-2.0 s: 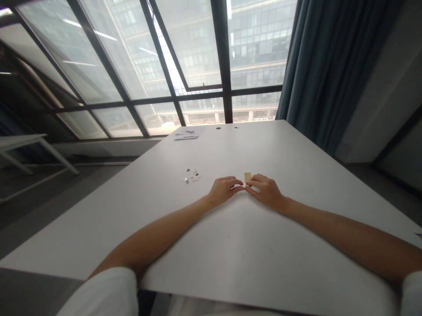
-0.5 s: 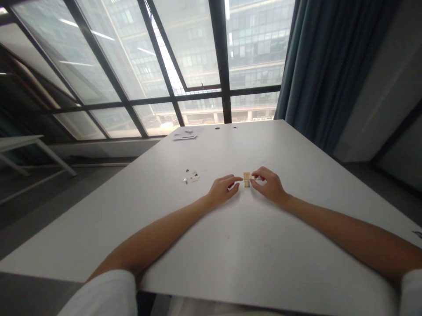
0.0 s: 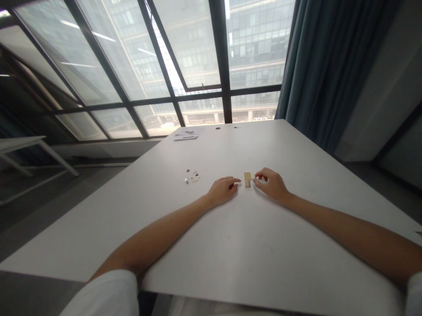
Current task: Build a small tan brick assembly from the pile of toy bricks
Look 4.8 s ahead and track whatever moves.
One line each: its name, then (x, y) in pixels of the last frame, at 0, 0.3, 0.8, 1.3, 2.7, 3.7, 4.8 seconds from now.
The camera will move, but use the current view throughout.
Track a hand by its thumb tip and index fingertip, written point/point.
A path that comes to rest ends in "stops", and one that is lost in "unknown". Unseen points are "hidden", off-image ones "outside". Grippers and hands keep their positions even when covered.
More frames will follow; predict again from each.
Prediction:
right hand: (256, 180)/(256, 179) (255, 180)/(254, 179) (255, 181)/(255, 180) (255, 184)/(255, 185) (254, 186)/(253, 186) (249, 207)/(257, 209) (249, 205)/(256, 209)

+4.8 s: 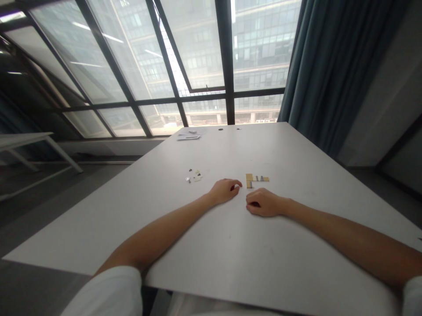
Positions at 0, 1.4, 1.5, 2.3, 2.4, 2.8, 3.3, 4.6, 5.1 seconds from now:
flat cream toy brick: (198, 179) (198, 179) (198, 179) (198, 179) (198, 179) (198, 180) (213, 174) (247, 183) (247, 185)
left hand: (238, 188)/(242, 187) (238, 189)/(242, 187) (237, 191)/(241, 188) (198, 179)/(197, 176) (197, 180)/(197, 177) (197, 181)/(197, 178) (212, 172)/(208, 172) (245, 183)/(243, 180) (245, 191)/(245, 182)
right hand: (250, 206)/(257, 210) (250, 206)/(258, 210) (250, 207)/(258, 210) (250, 207)/(260, 209) (250, 207)/(260, 209) (250, 207)/(259, 209) (250, 199)/(258, 204) (251, 188)/(248, 182) (251, 190)/(248, 183)

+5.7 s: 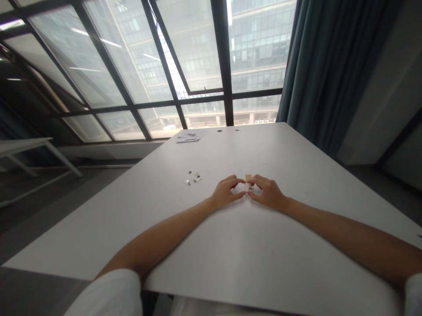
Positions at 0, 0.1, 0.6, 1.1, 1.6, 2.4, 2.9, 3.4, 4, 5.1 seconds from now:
flat cream toy brick: (247, 187) (247, 187) (247, 187) (247, 187) (247, 188) (247, 191) (248, 196) stops
left hand: (245, 192)/(245, 184) (245, 192)/(246, 184) (245, 193)/(246, 184) (246, 193)/(246, 184) (246, 193)/(246, 185) (246, 196)/(246, 189) (247, 201)/(247, 194) stops
right hand: (250, 191)/(248, 184) (250, 192)/(247, 185) (250, 192)/(248, 185) (251, 192)/(248, 185) (251, 193)/(248, 186) (251, 196)/(248, 190) (251, 199)/(250, 195) (252, 200)/(253, 197) stops

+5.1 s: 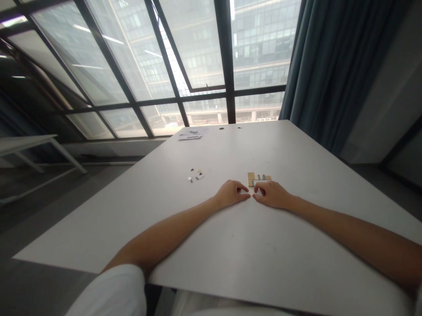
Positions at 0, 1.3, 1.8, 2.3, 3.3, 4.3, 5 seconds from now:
flat cream toy brick: (202, 176) (202, 176) (202, 176) (202, 176) (201, 178) (242, 184) (250, 183)
left hand: (249, 195)/(248, 192) (245, 186)/(242, 193) (236, 183)/(239, 180) (237, 183)/(239, 181) (201, 178)/(198, 175) (237, 187)/(239, 183) (247, 186)/(244, 179)
right hand: (255, 195)/(256, 194) (263, 180)/(262, 185) (262, 179)/(261, 184) (259, 184)/(257, 188) (260, 185)/(258, 189) (253, 188)/(250, 182) (254, 185)/(253, 184)

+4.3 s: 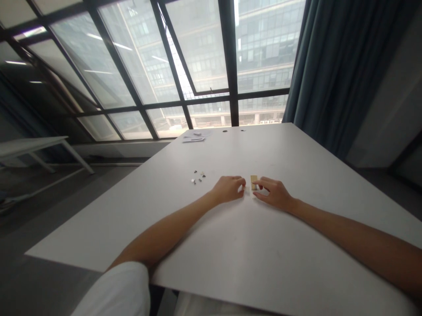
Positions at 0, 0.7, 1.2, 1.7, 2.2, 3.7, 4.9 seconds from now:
left hand: (240, 189)/(243, 186) (250, 189)/(248, 182) (253, 188)/(250, 183) (254, 189)/(249, 182) stops

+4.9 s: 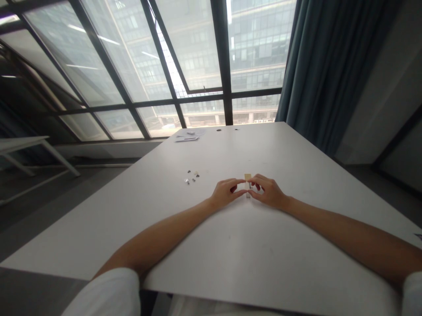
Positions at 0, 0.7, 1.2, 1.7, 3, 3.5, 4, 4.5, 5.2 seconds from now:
flat cream toy brick: (247, 186) (256, 180) (254, 192) stops
left hand: (246, 191)/(245, 182) (240, 184)/(241, 180) (238, 185)/(240, 184) (239, 189)/(240, 190) (241, 194)/(243, 194) stops
right hand: (250, 191)/(248, 184) (257, 185)/(255, 179) (256, 196)/(256, 192) stops

